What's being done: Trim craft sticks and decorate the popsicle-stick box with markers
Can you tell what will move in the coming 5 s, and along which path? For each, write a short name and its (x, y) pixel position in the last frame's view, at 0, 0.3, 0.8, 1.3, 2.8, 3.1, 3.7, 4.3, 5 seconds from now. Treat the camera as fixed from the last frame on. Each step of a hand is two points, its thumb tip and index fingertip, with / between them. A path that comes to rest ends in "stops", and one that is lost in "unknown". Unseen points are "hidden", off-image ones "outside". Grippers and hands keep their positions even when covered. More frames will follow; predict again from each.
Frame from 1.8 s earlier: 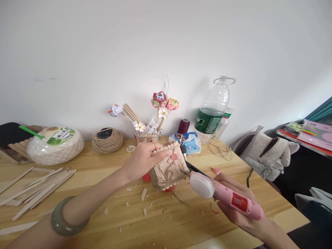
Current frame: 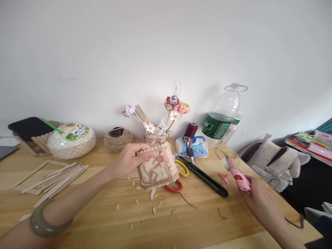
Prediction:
popsicle-stick box with twine bow: (158, 167) (143, 169) (119, 172) (115, 176) (112, 176) stops
small trimmed craft-stick piece: (154, 211) (154, 211) (154, 211) (153, 209) (127, 179) (126, 179) (126, 177) (124, 179) (123, 180)
left hand: (154, 153)/(153, 161) (138, 156)/(138, 163) (114, 157)/(113, 166) (110, 161)/(108, 172) (112, 162)/(106, 174) (112, 161)/(108, 173) (111, 160)/(107, 172) (111, 161)/(106, 173) (111, 161)/(104, 174)

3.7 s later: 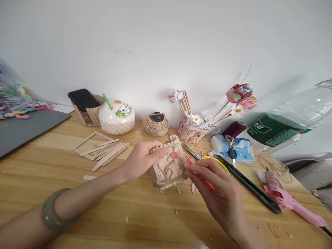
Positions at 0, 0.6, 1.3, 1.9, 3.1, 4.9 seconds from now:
small trimmed craft-stick piece: (185, 170) (180, 171) (179, 172) (179, 172) (178, 175) hidden
left hand: (169, 149)/(162, 160) (169, 149)/(162, 160) (169, 150)/(159, 161) (168, 150)/(160, 161) (169, 150)/(168, 156) unknown
right hand: (191, 173)/(183, 170) (186, 175)/(179, 172) (185, 176)/(181, 173) (183, 175)/(181, 172) (176, 190)/(184, 140) (178, 184)/(191, 142)

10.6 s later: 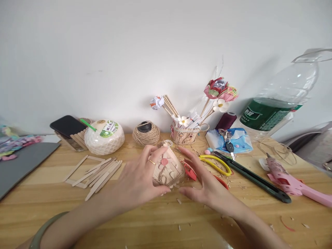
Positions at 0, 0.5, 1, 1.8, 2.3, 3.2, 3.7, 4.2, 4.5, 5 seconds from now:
popsicle-stick box with twine bow: (167, 168) (163, 170) (162, 171) (164, 171) (162, 174) stops
left hand: (165, 186)/(166, 147) (166, 174)/(163, 153) (167, 173)/(160, 158) (167, 176)/(160, 157) (160, 177)/(163, 156) (161, 179)/(166, 180) (161, 177)/(167, 182) stops
right hand: (179, 188)/(179, 148) (172, 181)/(172, 152) (170, 177)/(170, 154) (174, 176)/(174, 153) (178, 176)/(177, 180) (177, 181)/(176, 182) (179, 181)/(176, 182) (177, 181)/(175, 181) (177, 179)/(175, 181) (178, 180)/(177, 185)

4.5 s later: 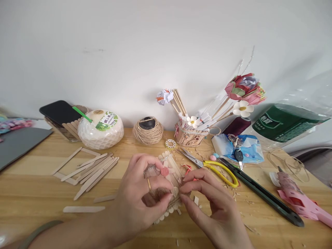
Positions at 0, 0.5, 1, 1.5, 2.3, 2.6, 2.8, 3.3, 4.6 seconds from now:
left hand: (164, 185)/(172, 192) (165, 186)/(173, 194) (165, 186)/(172, 197) (164, 187)/(173, 196) (162, 196)/(168, 178) (167, 200)/(169, 179) (169, 205)/(170, 180) (170, 205)/(170, 180) (169, 205)/(171, 190)
right hand: (183, 192)/(181, 195) (183, 193)/(181, 200) (183, 192)/(181, 201) (183, 192)/(183, 199) (188, 203)/(175, 186) (190, 202)/(181, 181) (190, 204)/(178, 188) (195, 208)/(179, 199) (189, 208)/(179, 197)

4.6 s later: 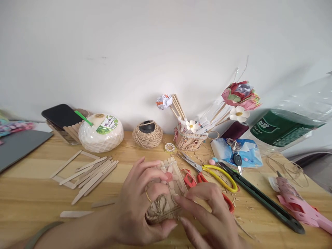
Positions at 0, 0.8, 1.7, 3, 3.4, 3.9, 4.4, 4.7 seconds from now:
popsicle-stick box with twine bow: (167, 190) (167, 191) (168, 191) (169, 193) (172, 195) (169, 192) stops
small trimmed craft-stick piece: (174, 198) (176, 198) (176, 199) (179, 201) (181, 202) (177, 199) stops
left hand: (167, 210)/(170, 195) (169, 211)/(170, 194) (169, 213)/(170, 196) (171, 213)/(173, 198) (177, 212)/(178, 200) (170, 210)/(173, 199) (171, 211)/(178, 205) (171, 213)/(178, 206)
right hand: (187, 212)/(177, 201) (196, 207)/(188, 210) (194, 206)/(184, 205) (188, 208)/(184, 212) (190, 205)/(185, 212) (204, 192)/(206, 187) (182, 203)/(190, 194) (186, 207)/(191, 194)

